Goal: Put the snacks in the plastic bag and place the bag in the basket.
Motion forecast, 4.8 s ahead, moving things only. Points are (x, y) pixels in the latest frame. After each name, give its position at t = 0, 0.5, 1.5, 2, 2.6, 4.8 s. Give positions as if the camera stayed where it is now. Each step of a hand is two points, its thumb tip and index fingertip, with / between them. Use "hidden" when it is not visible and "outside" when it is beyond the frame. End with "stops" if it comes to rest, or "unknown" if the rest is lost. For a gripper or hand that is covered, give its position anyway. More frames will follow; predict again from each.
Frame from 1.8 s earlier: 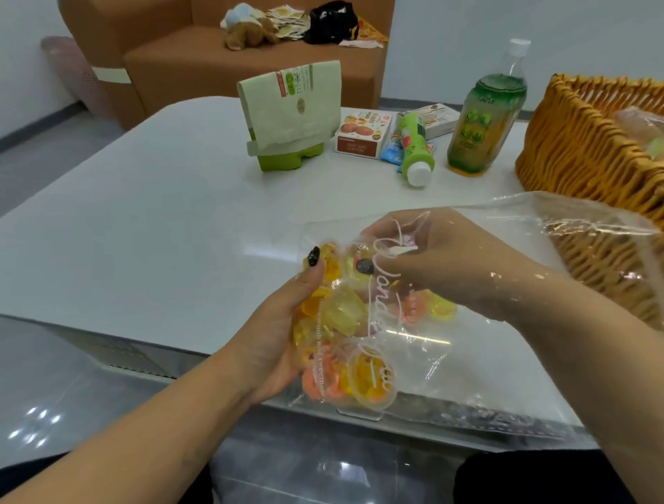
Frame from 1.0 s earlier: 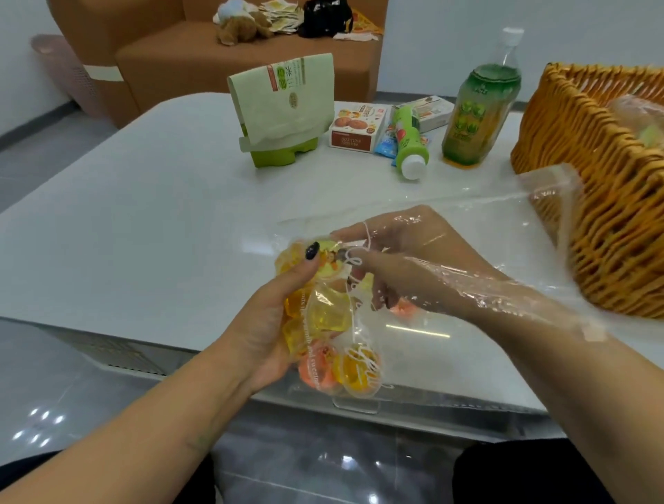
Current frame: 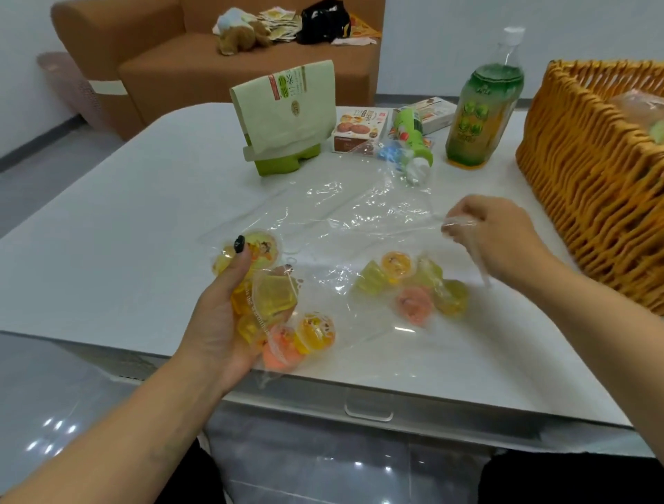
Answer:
clear plastic bag with white lettering: (327, 260) (333, 262) (351, 266) (372, 283) (360, 267) (401, 280)
pale green jelly cup: (261, 249) (267, 250) (283, 254) (304, 258) (294, 255) hidden
orange jelly cup: (459, 242) (475, 214) (530, 231) (530, 242) (527, 248) (392, 291)
yellow-green jelly cup: (450, 297) (450, 297) (493, 193) (467, 237) (520, 209) hidden
left hand: (253, 245)/(280, 261) (257, 245)/(286, 259) (271, 249)/(298, 254) (294, 246)/(320, 264) (274, 248)/(311, 259) unknown
right hand: (451, 218)/(443, 230) (435, 196)/(439, 189) (498, 184)/(467, 199) (495, 214)/(430, 231) (491, 167)/(458, 221) (368, 272)/(366, 276)

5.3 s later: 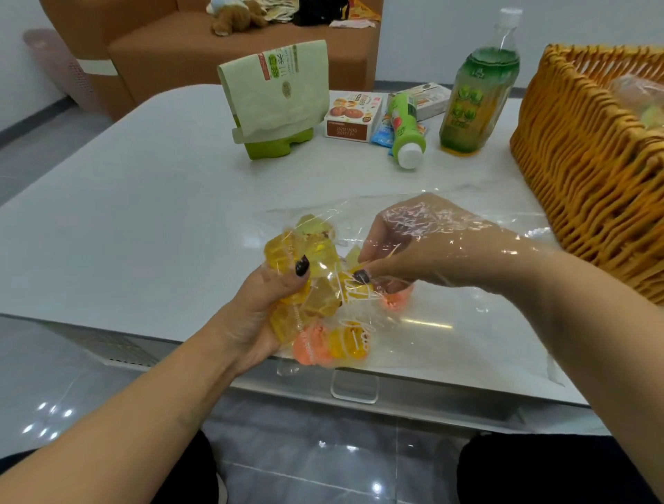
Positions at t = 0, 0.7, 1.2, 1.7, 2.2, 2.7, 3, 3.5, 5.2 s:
clear plastic bag with white lettering: (394, 281) (394, 280) (397, 295) (375, 273) (313, 236) (315, 240) (318, 238) (347, 264) (381, 290)
pale green jelly cup: hidden (312, 246) (325, 249) (308, 242) hidden hidden hidden hidden hidden
orange jelly cup: (358, 284) (368, 295) (331, 287) (296, 280) (263, 273) (272, 280) (272, 281) (288, 293) (331, 315)
yellow-green jelly cup: hidden (311, 227) (326, 233) (306, 226) hidden hidden hidden hidden hidden
pale green jelly cup: hidden hidden hidden hidden (414, 251) (420, 205) (449, 202) (535, 192) hidden
pink jelly cup: (394, 296) (394, 296) (394, 296) (394, 296) (394, 296) (394, 296) (395, 292) (492, 160) (352, 261)
right hand: (356, 271)/(362, 270) (356, 285)/(358, 264) (336, 305)/(352, 293) (366, 288)/(348, 289) (407, 236)/(415, 208) (419, 181)/(408, 186) (363, 299)/(397, 267) (470, 149)/(454, 184) (327, 266)/(344, 257)

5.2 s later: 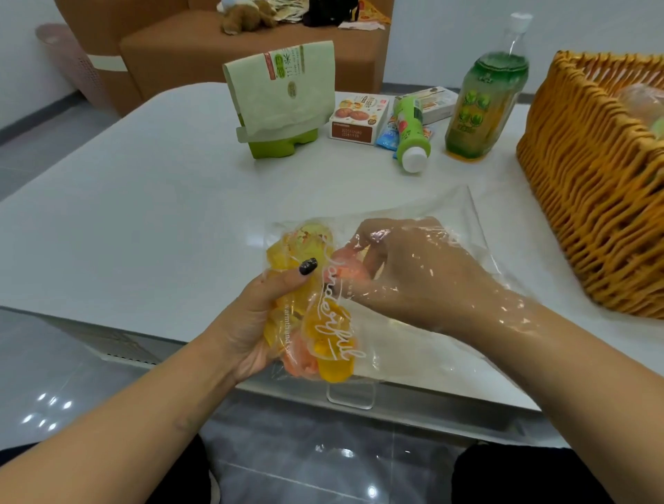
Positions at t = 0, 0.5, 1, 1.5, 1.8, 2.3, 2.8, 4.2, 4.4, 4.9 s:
clear plastic bag with white lettering: (379, 296) (385, 292) (386, 290) (379, 262) (358, 225) (409, 205) (441, 189) (525, 196) (498, 188) (469, 196)
orange jelly cup: (327, 320) (312, 321) (316, 318) (313, 301) (303, 282) hidden hidden hidden hidden hidden
pale green jelly cup: hidden hidden (349, 232) (332, 214) (332, 211) (402, 221) hidden (567, 230) (538, 231) (508, 248)
pink jelly cup: (350, 266) (330, 281) (334, 271) (328, 258) (319, 242) (375, 245) (436, 239) (509, 216) (483, 217) (448, 233)
orange jelly cup: (376, 250) (376, 250) (376, 250) (376, 250) (376, 250) (376, 250) (376, 250) (376, 250) (376, 250) (366, 231)
left hand: (322, 294)/(342, 271) (304, 281)/(336, 262) (307, 288)/(334, 267) (301, 268)/(327, 254) (292, 243)/(324, 243) (351, 247)/(396, 251) (395, 245)/(438, 306) (465, 286)/(445, 277) (399, 263)/(388, 263) (370, 248)/(340, 178)
right hand: (324, 270)/(342, 261) (335, 263)/(330, 267) (338, 220)/(350, 224) (358, 198)/(350, 169) (479, 181)/(483, 121) (390, 249)/(410, 146) (464, 153)/(474, 163) (598, 162)/(581, 179) (562, 159)/(552, 183) (527, 175)/(527, 201)

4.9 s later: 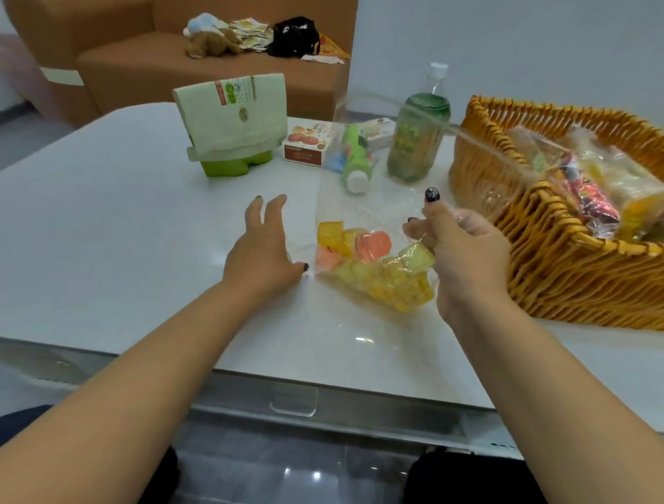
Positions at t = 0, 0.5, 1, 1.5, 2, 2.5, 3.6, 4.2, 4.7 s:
clear plastic bag with white lettering: (384, 213) (388, 219) (392, 238) (360, 309) (309, 293) (275, 298) (275, 304) (289, 296) (289, 300)
pale green jelly cup: (416, 258) (428, 261) (433, 266) hidden hidden hidden hidden hidden hidden
pink jelly cup: (372, 245) (381, 251) (376, 278) (370, 318) (330, 303) (306, 295) (300, 297) (305, 297) (305, 302)
orange jelly cup: (294, 241) (288, 224) (511, 372) (332, 349) (257, 316) (142, 303) (155, 313) (267, 259) (290, 279)
pale green jelly cup: hidden hidden (431, 390) (300, 395) (242, 331) (104, 324) (124, 339) hidden hidden
left hand: (310, 260)/(282, 196) (301, 212)/(293, 215) (517, 361)/(508, 314) (312, 296)/(310, 288) (291, 304)/(307, 293) (167, 274)/(213, 287) (202, 289)/(216, 302) (290, 276)/(274, 247) (295, 282)/(281, 281)
right hand: (428, 196)/(427, 217) (446, 163)/(474, 149) (451, 160)/(435, 162) (379, 234)/(358, 249) (258, 339)/(245, 274) (306, 302)/(328, 245) (310, 311)/(325, 249) stops

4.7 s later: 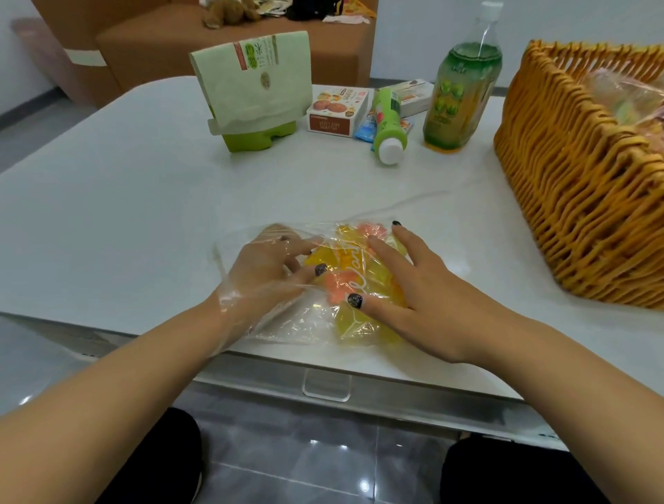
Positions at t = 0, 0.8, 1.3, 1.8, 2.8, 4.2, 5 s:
clear plastic bag with white lettering: (322, 283) (315, 287) (312, 287) (313, 283) (334, 233) (371, 267) (372, 258)
pink jelly cup: (340, 285) (341, 287) (340, 284) (346, 274) (347, 249) (371, 267) (367, 270)
orange jelly cup: (324, 260) (313, 258) (313, 258) (313, 258) (310, 224) (334, 257) (329, 250)
pale green jelly cup: hidden (283, 281) (313, 280) (320, 268) hidden hidden hidden
left hand: (328, 263)/(311, 261) (304, 307)/(286, 275) (312, 291)/(300, 277) (306, 288)/(297, 304) (232, 251)/(235, 211) (346, 223)/(350, 214) (305, 201)/(336, 182)
right hand: (352, 296)/(366, 228) (353, 298)/(363, 230) (351, 301)/(361, 231) (350, 299)/(367, 225) (365, 222)/(347, 208) (408, 199)/(404, 197) (458, 189)/(457, 184)

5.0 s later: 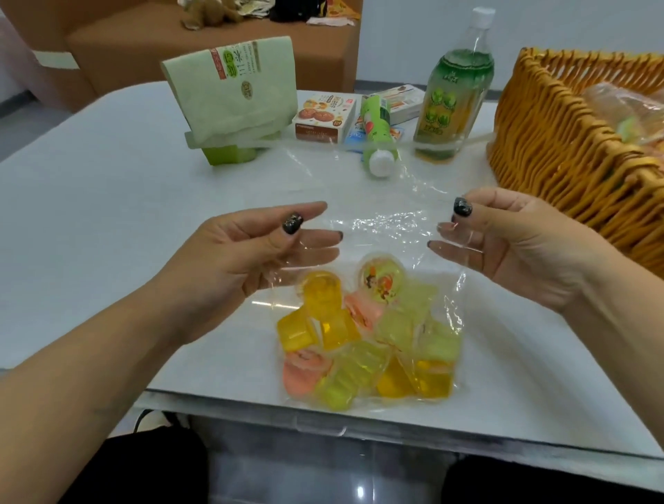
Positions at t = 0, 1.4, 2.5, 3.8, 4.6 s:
clear plastic bag with white lettering: (368, 296) (357, 328) (356, 346) (365, 377) (379, 368)
pink jelly cup: (363, 310) (353, 317) (355, 324) (362, 356) (374, 339)
orange jelly cup: (321, 291) (315, 303) (318, 307) (322, 328) hidden
left hand: (291, 233)/(327, 211) (265, 286)/(284, 265) (268, 307)/(284, 313) (321, 443)/(337, 340) (347, 434)/(347, 311)
right hand: (462, 219)/(459, 212) (455, 205)/(423, 253) (418, 306)/(407, 296) (399, 231)/(398, 207) (369, 284)/(426, 260)

